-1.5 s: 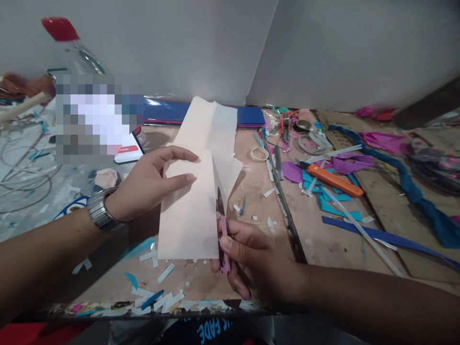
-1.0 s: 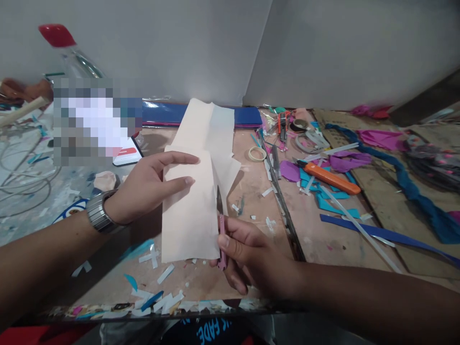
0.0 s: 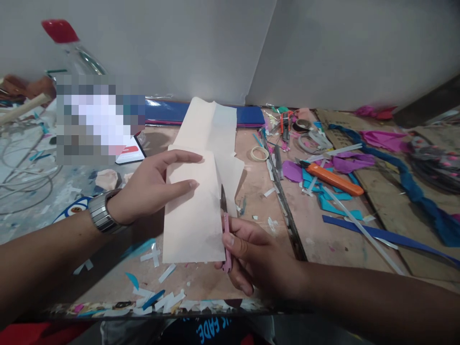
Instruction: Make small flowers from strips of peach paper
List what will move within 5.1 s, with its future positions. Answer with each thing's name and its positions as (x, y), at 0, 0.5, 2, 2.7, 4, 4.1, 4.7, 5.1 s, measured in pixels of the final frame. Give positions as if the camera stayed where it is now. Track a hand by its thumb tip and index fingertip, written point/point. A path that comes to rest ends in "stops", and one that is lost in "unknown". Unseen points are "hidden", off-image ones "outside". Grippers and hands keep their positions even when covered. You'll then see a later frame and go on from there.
left hand: (198, 180)/(201, 160) (199, 180)/(202, 161) (200, 179)/(201, 160) (198, 179)/(200, 159) (198, 175)/(198, 156) (198, 175)/(198, 156) (195, 173)/(196, 153) (194, 171)/(194, 152)
right hand: (222, 234)/(216, 245) (221, 234)/(217, 246) (220, 235)/(215, 246) (221, 234)/(216, 246) (220, 237)/(222, 252) stops

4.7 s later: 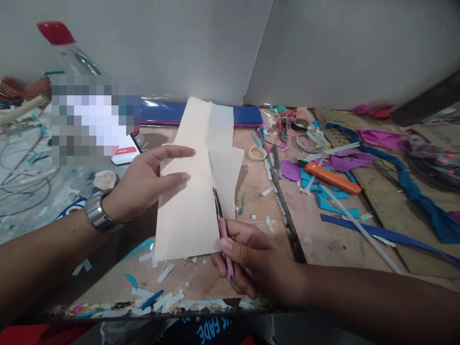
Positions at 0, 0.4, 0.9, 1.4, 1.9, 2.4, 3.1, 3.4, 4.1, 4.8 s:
left hand: (193, 173)/(193, 153) (192, 172)/(191, 152) (193, 173)/(192, 153) (191, 170)/(190, 149) (192, 170)/(190, 149) (194, 173)/(194, 153) (197, 182)/(199, 161) stops
right hand: (219, 240)/(219, 250) (220, 238)/(221, 251) (219, 240)/(220, 251) (224, 239)/(218, 252) (228, 242)/(216, 255) (227, 235)/(221, 252) (225, 241)/(209, 250) (226, 242)/(209, 252) (225, 241)/(208, 245) (225, 241)/(209, 245)

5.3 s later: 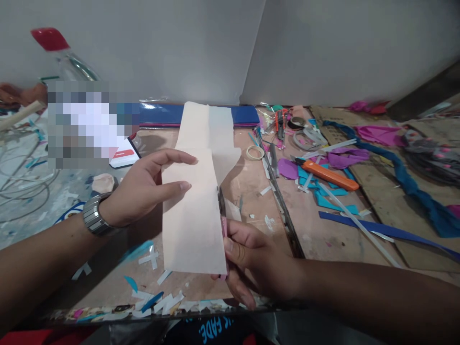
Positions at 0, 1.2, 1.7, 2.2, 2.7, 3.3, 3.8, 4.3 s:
peach crepe paper sheet: (201, 184) (201, 190) (202, 191) (203, 197) (198, 186) (202, 194) (202, 192) (201, 190)
left hand: (194, 182)/(194, 162) (194, 190)/(196, 168) (194, 191)/(198, 169) (195, 196)/(199, 171) (194, 182)/(197, 165) (197, 193)/(200, 172) (195, 187)/(196, 169) (195, 186)/(194, 165)
right hand: (222, 241)/(210, 248) (225, 238)/(203, 239) (224, 238)/(211, 244) (226, 238)/(215, 243) (221, 232)/(209, 241) (220, 233)/(199, 233) (221, 245)/(211, 245) (211, 236)/(218, 239)

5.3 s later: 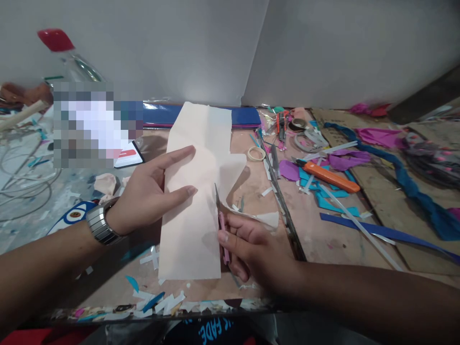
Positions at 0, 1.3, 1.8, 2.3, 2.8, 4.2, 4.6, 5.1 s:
pink thread snips: (221, 223) (222, 223) (227, 231) (226, 230) (225, 233) (221, 231) (220, 229) (220, 224)
left hand: (198, 188)/(192, 149) (200, 196)/(202, 170) (195, 188)/(199, 161) (196, 188)/(198, 160) (195, 183)/(196, 158) (192, 180)/(195, 162) (194, 186)/(197, 161) (188, 177)/(194, 158)
right hand: (211, 232)/(214, 239) (210, 232)/(213, 235) (225, 242)/(220, 248) (224, 239)/(216, 231) (224, 241)/(219, 243) (219, 239)/(208, 243) (213, 243)/(212, 229) (215, 235)/(213, 226)

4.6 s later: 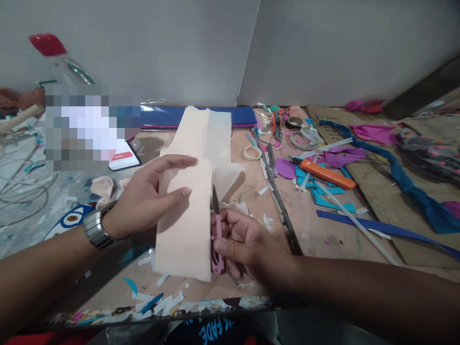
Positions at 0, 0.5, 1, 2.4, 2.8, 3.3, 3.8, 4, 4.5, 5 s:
peach crepe paper sheet: (195, 190) (191, 181) (195, 187) (199, 193) stops
left hand: (190, 187)/(193, 161) (184, 178)/(189, 158) (189, 186)/(196, 163) (197, 196)/(199, 166) (197, 196)/(199, 167) (197, 196)/(200, 166) (198, 196)/(199, 166) (198, 197)/(200, 167) (197, 191)/(198, 169) (200, 191)/(194, 177)
right hand: (209, 242)/(209, 229) (211, 235)/(210, 226) (211, 232)/(211, 234) (214, 240)/(210, 252) (213, 240)/(211, 253) (212, 239)/(212, 253) (214, 235)/(211, 252) (216, 234)/(211, 251) (212, 240)/(205, 252) (205, 253)/(206, 253)

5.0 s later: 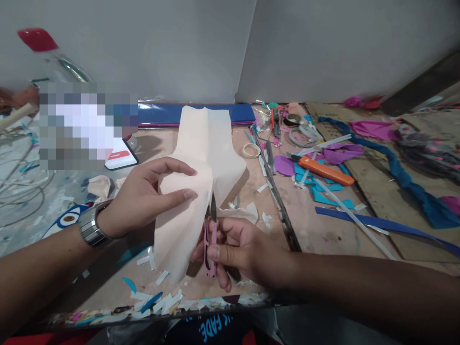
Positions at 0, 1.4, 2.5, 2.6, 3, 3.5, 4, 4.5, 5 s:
peach crepe paper sheet: (196, 190) (191, 198) (193, 205) stops
pink thread snips: (211, 233) (219, 236) (219, 237) (220, 238) (220, 235) (222, 228) (225, 224) (225, 227) (225, 230)
left hand: (198, 189)/(192, 175) (195, 191)/(189, 155) (198, 195)/(198, 165) (200, 196)/(198, 165) (198, 195)/(198, 164) (198, 197)/(201, 166) (199, 195)/(199, 163) stops
right hand: (203, 252)/(205, 251) (212, 249)/(207, 251) (214, 250)/(206, 252) (214, 252)/(209, 258) (216, 248)/(209, 248) (219, 237)/(213, 241) (222, 233)/(217, 238) (220, 238)/(216, 248) (221, 240)/(212, 248)

